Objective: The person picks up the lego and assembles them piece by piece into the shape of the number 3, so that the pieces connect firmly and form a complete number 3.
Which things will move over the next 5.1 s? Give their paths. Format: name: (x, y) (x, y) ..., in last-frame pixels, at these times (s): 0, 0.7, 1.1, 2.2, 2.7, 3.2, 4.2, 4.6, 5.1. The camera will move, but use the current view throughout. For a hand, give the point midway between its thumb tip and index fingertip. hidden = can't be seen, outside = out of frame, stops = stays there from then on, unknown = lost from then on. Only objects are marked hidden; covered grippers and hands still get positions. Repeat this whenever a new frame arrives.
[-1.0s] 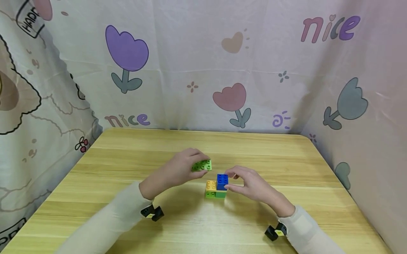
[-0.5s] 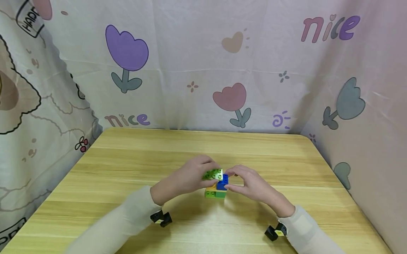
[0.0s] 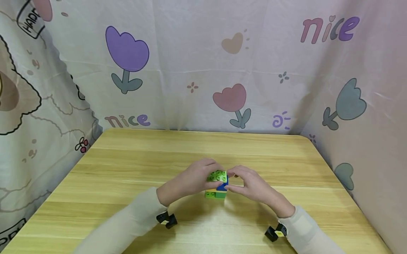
left hand: (220, 181) (222, 181) (223, 182) (219, 181) (219, 182) (218, 181) (209, 181) (206, 182) (203, 189)

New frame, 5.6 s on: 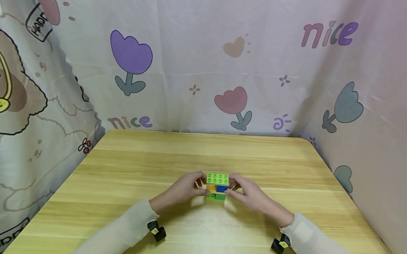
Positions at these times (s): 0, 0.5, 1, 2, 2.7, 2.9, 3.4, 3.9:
light green flat lego plate: (218, 179) (217, 174) (218, 170) (219, 158) (219, 157) (218, 158) (216, 161) (216, 164)
blue, yellow and green lego stack: (217, 193) (217, 190) (218, 186) (220, 176) stops
left hand: (205, 191) (206, 188) (206, 185) (208, 176) stops
right hand: (221, 188) (220, 185) (220, 180) (224, 166) (223, 163) (222, 164) (220, 167) (220, 168)

